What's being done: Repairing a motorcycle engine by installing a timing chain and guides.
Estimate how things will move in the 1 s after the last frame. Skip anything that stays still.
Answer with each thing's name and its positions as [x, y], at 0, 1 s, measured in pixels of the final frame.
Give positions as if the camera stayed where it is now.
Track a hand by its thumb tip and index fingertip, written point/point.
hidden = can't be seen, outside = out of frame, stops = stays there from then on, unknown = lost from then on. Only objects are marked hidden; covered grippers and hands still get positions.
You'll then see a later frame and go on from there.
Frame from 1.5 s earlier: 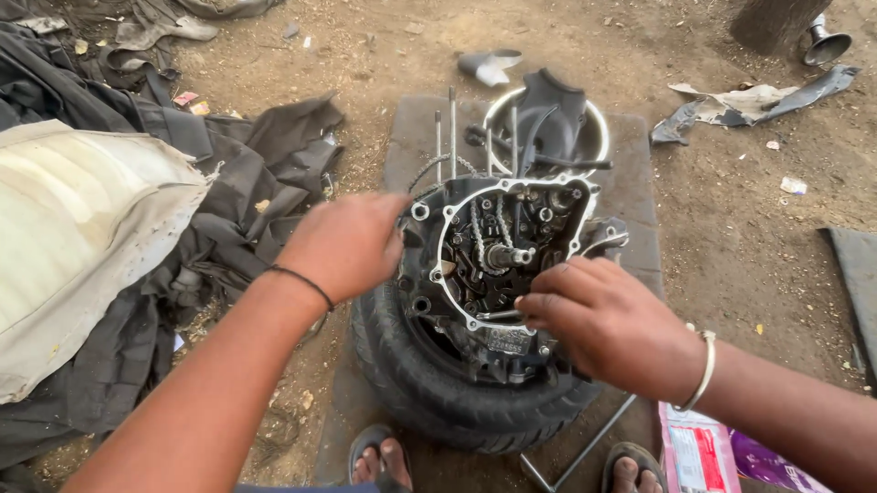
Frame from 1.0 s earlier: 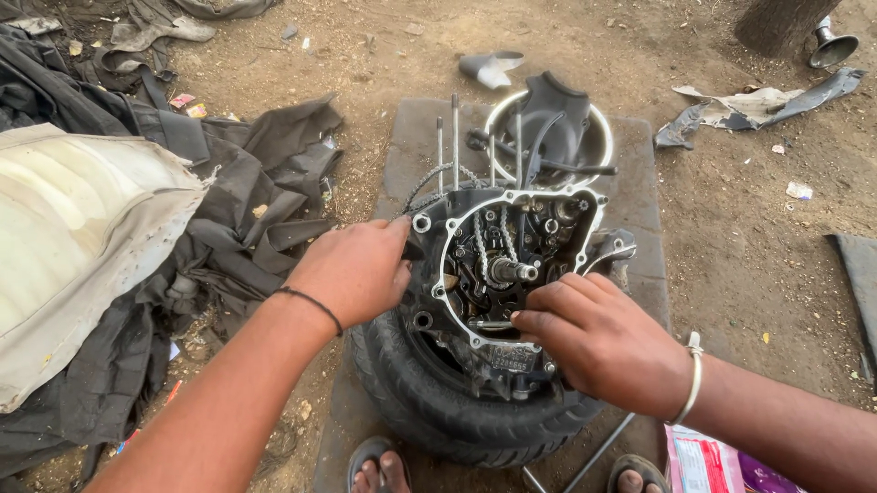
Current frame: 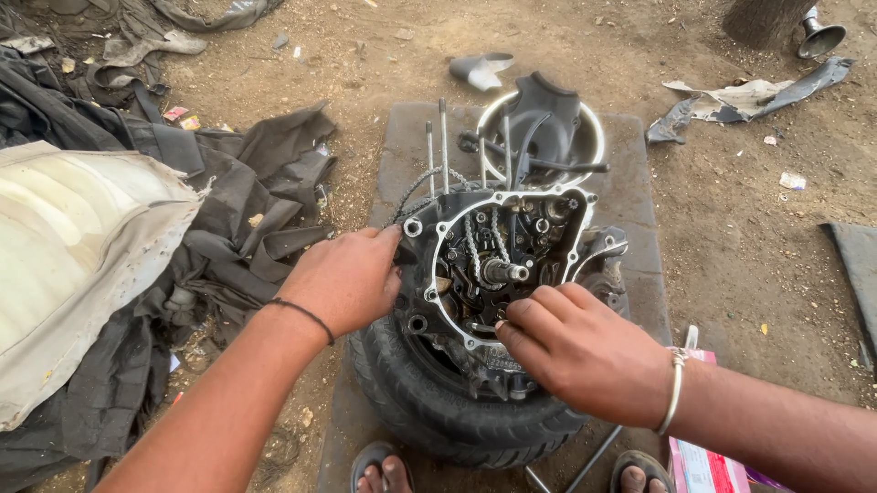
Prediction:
right hand: [537, 355]/[503, 321] [515, 334]/[483, 316]

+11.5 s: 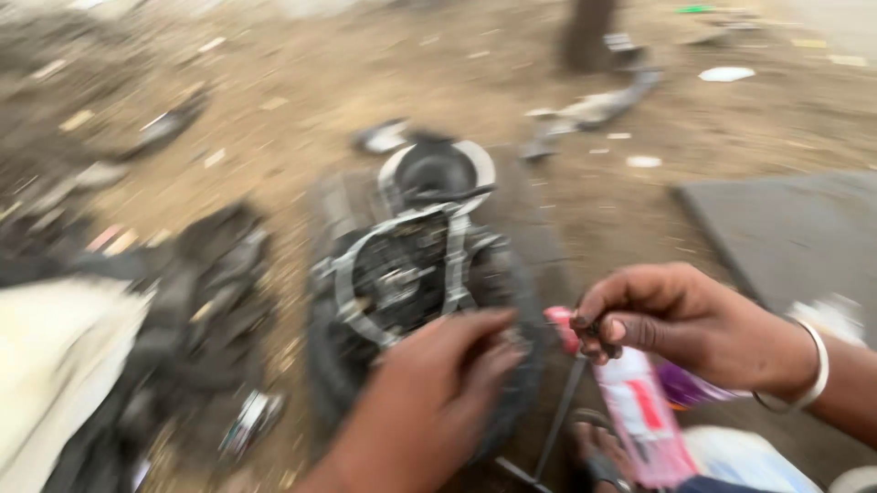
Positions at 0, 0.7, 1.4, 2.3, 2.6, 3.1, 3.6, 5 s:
motorcycle engine crankcase: [411, 281] [411, 281] [411, 281] [419, 294] [421, 295] [419, 294] [421, 291] [387, 288]
small dark bolt: [586, 330] [401, 229] [460, 209] [513, 242] [509, 245] [507, 250] [506, 252] [375, 249]
left hand: [504, 348]/[495, 314] [390, 221]/[406, 221] [400, 309]/[412, 283] [412, 298]/[412, 307] [418, 296]/[418, 306] [425, 305]/[422, 312] [426, 303]/[429, 304] [449, 305]/[440, 307]
right hand: [611, 330]/[581, 327] [402, 244]/[407, 220] [467, 204]/[463, 203] [524, 250]/[511, 238] [519, 255]/[507, 244] [519, 259]/[506, 248] [517, 261]/[504, 251] [385, 249]/[374, 243]

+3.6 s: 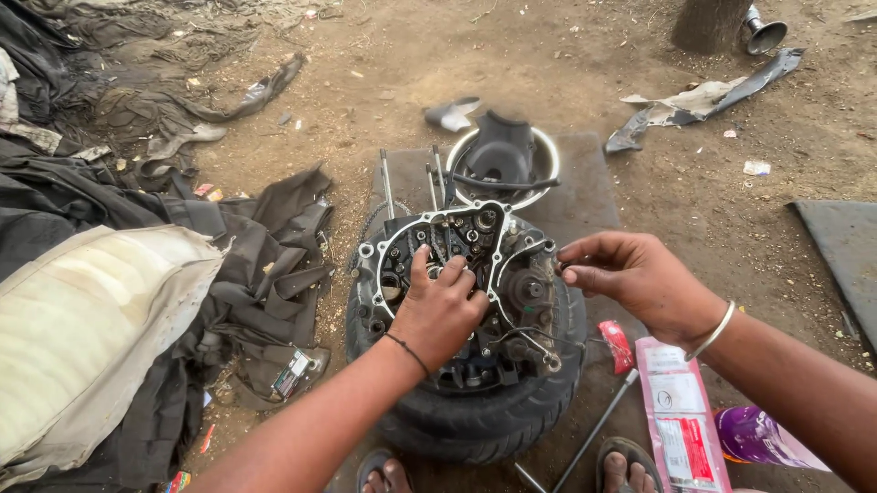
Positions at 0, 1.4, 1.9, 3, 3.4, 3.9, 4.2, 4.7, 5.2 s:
motorcycle engine crankcase: [463, 290] [431, 280] [434, 280] [427, 276] stops
small dark bolt: [559, 266] [423, 241] [420, 233] hidden hidden hidden hidden hidden hidden
left hand: [466, 305]/[469, 306] [490, 310]/[482, 310] [488, 311]/[482, 313] [484, 313]/[479, 302] stops
right hand: [570, 277]/[558, 263] [432, 242]/[423, 233] [427, 239]/[420, 231] [428, 237]/[417, 223] [422, 236]/[415, 219] [430, 235]/[415, 220] [421, 235]/[410, 218] [425, 235]/[410, 216] [430, 232]/[424, 217]

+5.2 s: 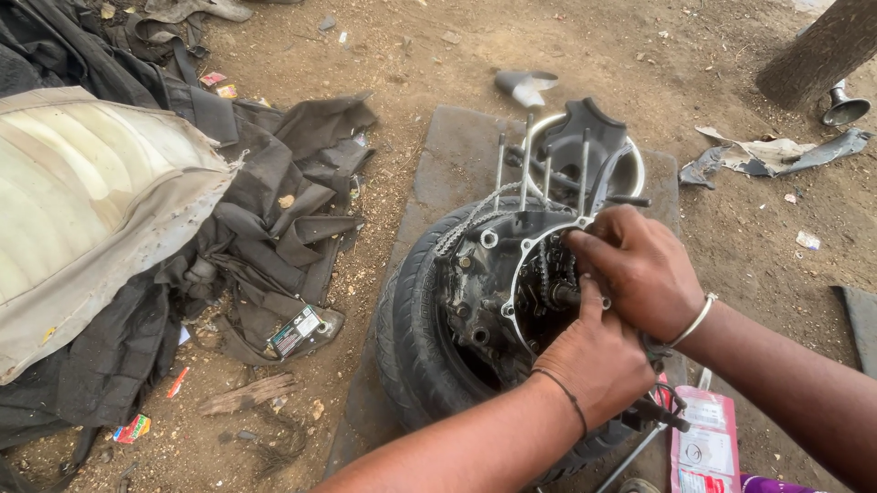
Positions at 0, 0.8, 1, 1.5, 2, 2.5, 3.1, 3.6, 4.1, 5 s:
motorcycle engine crankcase: [555, 304] [554, 304] [556, 304] [556, 305] [559, 306] [557, 307] [556, 309] [566, 323] [587, 335] [565, 327]
left hand: [619, 370]/[602, 356] [621, 374]/[604, 360] [621, 371]/[606, 357] [623, 370]/[605, 358] [625, 369]/[609, 357] [625, 369]/[612, 354] [623, 355]/[617, 339] [614, 347]/[623, 330] [619, 349]/[661, 321] [609, 350]/[626, 318]
right hand: [577, 259]/[573, 238] [591, 256]/[572, 237] [593, 255]/[570, 236] [593, 251]/[571, 233] [592, 252]/[572, 233] [589, 251]/[568, 233] [584, 258]/[558, 240] [571, 261]/[555, 243] [570, 268]/[560, 255] [569, 264]/[557, 250]

